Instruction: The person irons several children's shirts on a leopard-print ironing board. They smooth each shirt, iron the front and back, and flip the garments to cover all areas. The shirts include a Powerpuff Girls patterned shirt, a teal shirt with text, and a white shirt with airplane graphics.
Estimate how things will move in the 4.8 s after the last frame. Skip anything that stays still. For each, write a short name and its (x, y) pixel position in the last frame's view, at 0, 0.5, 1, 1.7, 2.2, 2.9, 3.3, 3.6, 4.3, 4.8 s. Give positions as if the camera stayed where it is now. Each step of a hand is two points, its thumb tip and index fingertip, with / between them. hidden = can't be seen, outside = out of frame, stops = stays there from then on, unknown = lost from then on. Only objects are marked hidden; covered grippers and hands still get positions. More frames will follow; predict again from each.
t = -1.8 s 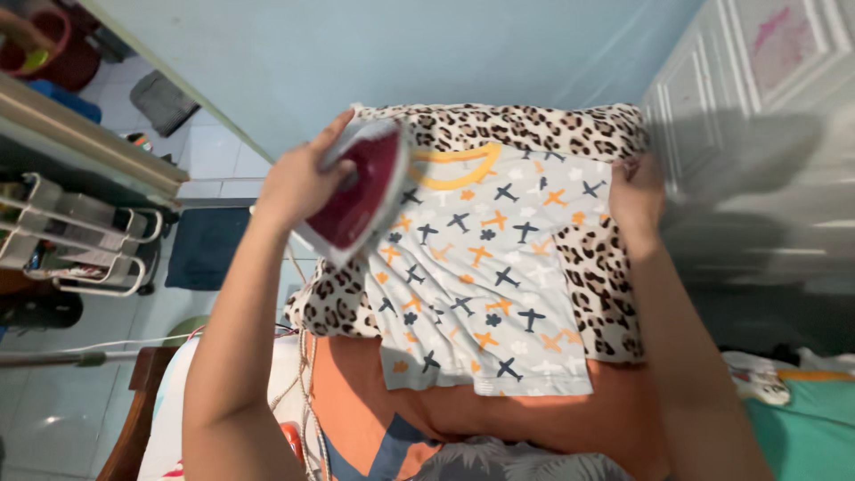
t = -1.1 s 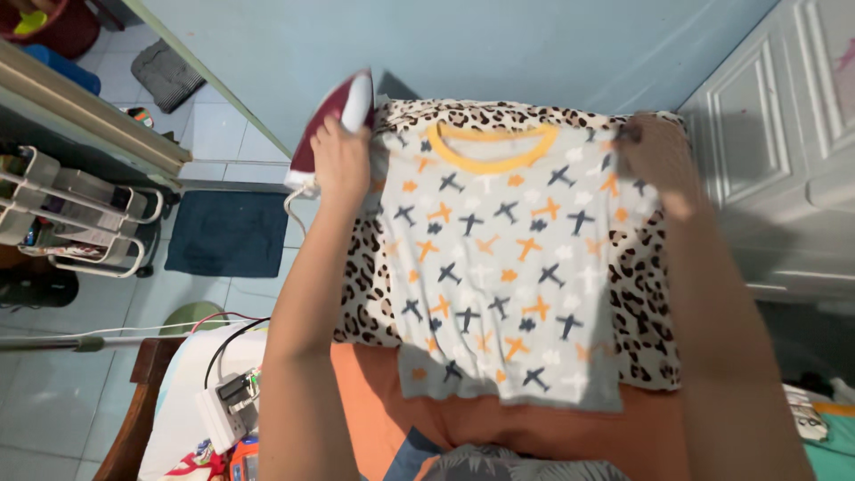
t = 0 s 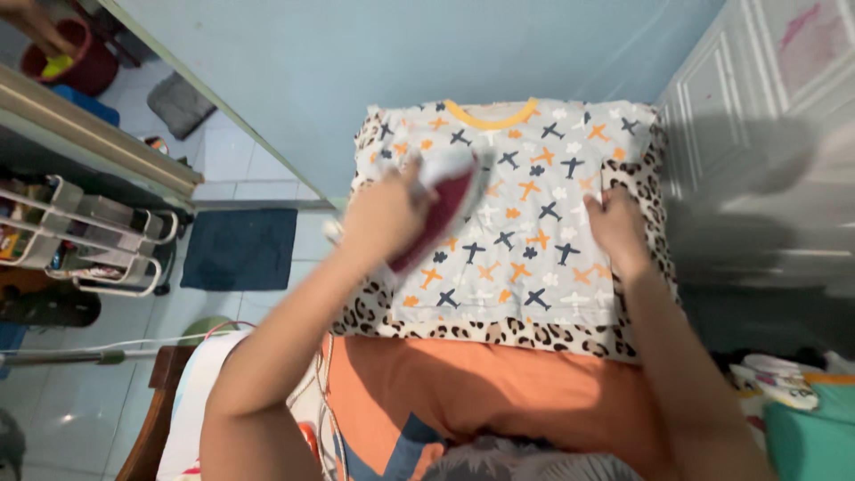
maroon and white iron: (430, 211) (429, 218) (410, 195) (540, 186) (482, 198) (459, 237) (571, 226) (474, 266) (479, 292) (411, 307)
airplane-print shirt with yellow collar: (502, 216) (508, 205) (509, 209) (515, 212) (517, 212) (516, 206) (523, 207) (519, 203) (511, 204) (504, 199)
left hand: (432, 197)/(414, 156) (435, 188)/(412, 166) (412, 163)/(385, 151) (564, 171)/(552, 138) (502, 188)/(502, 151) (479, 225)/(453, 199) (600, 224)/(577, 199) (490, 264)/(468, 236) (499, 290)/(479, 255) (420, 291)/(395, 268)
right hand: (588, 196)/(604, 201) (601, 195)/(610, 198) (600, 194)/(608, 203) (609, 220)/(615, 226) (609, 228)/(615, 237) (603, 278)/(615, 281) (640, 292)/(646, 317) (638, 291)/(646, 319) (648, 291)/(645, 315) (546, 270)/(556, 233)

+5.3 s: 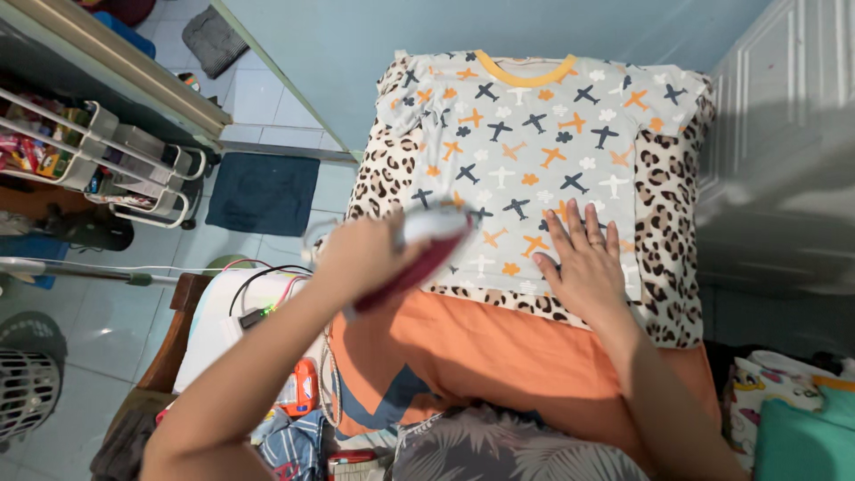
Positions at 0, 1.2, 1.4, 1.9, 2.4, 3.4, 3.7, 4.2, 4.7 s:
maroon and white iron: (407, 257) (380, 202) (371, 194) (284, 363) (213, 171) (378, 93) (413, 150) (448, 202) (423, 243)
airplane-print shirt with yellow collar: (526, 176) (526, 176) (516, 168) (503, 362) (504, 338) (509, 274) (513, 266) stops
left hand: (426, 243)/(394, 227) (400, 251)/(405, 236) (392, 240)/(400, 229) (291, 420)/(301, 387) (229, 236)/(225, 207) (395, 113)/(394, 105) (393, 158)/(424, 114) (441, 190)/(463, 150) (411, 227)/(428, 185)
right hand: (536, 257)/(549, 213) (621, 267)/(598, 236) (626, 274)/(601, 240) (735, 466)/(697, 420) (841, 229)/outside (619, 152)/(643, 145) (541, 186)/(554, 156) (515, 199)/(528, 159) (513, 200)/(527, 159)

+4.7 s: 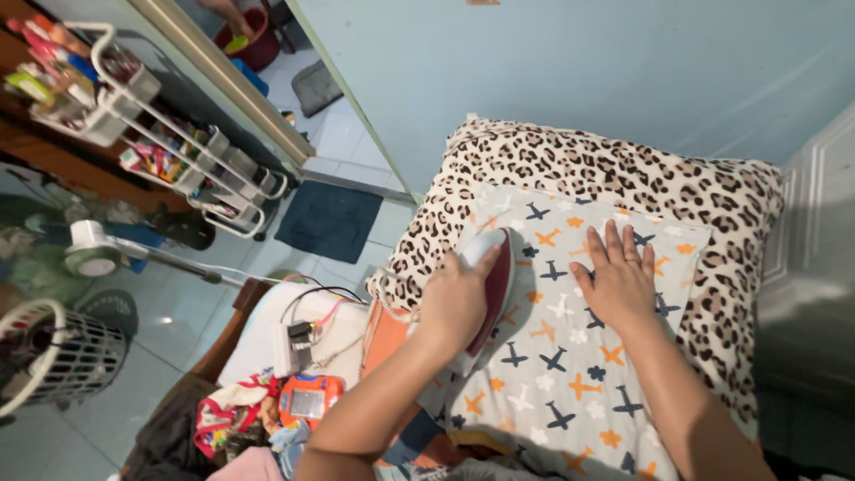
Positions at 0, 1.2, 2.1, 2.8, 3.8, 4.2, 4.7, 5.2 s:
maroon and white iron: (481, 294) (479, 267) (494, 344) (530, 340) (607, 315) (626, 324) (659, 329) (569, 403)
airplane-print shirt with yellow collar: (568, 327) (568, 327) (568, 327) (563, 342) (558, 340) (560, 345) (551, 344) (552, 337)
left hand: (472, 276)/(494, 240) (471, 250)/(487, 214) (494, 344)/(492, 288) (543, 320)/(543, 274) (622, 291)/(624, 255) (643, 305)/(652, 269) (671, 306)/(688, 270) (584, 389)/(620, 342)
right hand: (573, 265)/(592, 227) (578, 266)/(595, 228) (580, 267)/(597, 230) (698, 243)/(709, 255) (714, 244)/(713, 247) (712, 244)/(718, 245) (709, 246)/(710, 248) (707, 244)/(709, 246)

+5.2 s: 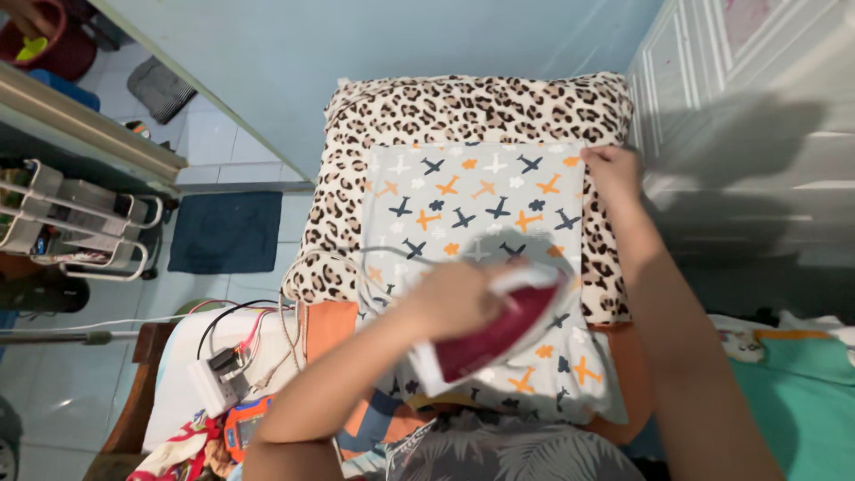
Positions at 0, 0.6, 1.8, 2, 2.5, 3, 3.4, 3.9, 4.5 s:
maroon and white iron: (492, 323) (313, 147) (327, 75) (266, 121) (222, 223) (261, 211) (423, 223) (429, 232) (420, 220)
airplane-print shirt with yellow collar: (474, 274) (484, 271) (501, 180) (497, 178) (481, 171) (481, 182) (494, 175) (507, 178) (516, 177)
left hand: (500, 307)/(522, 256) (364, 162)/(356, 160) (349, 100)/(355, 84) (278, 151)/(282, 127) (228, 241)/(227, 226) (261, 239)/(270, 212) (423, 227)/(416, 177) (451, 230)/(425, 200) (440, 217)/(431, 169)
right hand: (583, 152)/(585, 155) (580, 157)/(588, 155) (466, 170)/(474, 156) (410, 219)/(432, 209) (365, 229)/(373, 223) (377, 284)/(372, 260) (561, 280)/(541, 248) (610, 234)/(628, 227) (644, 248)/(635, 227)

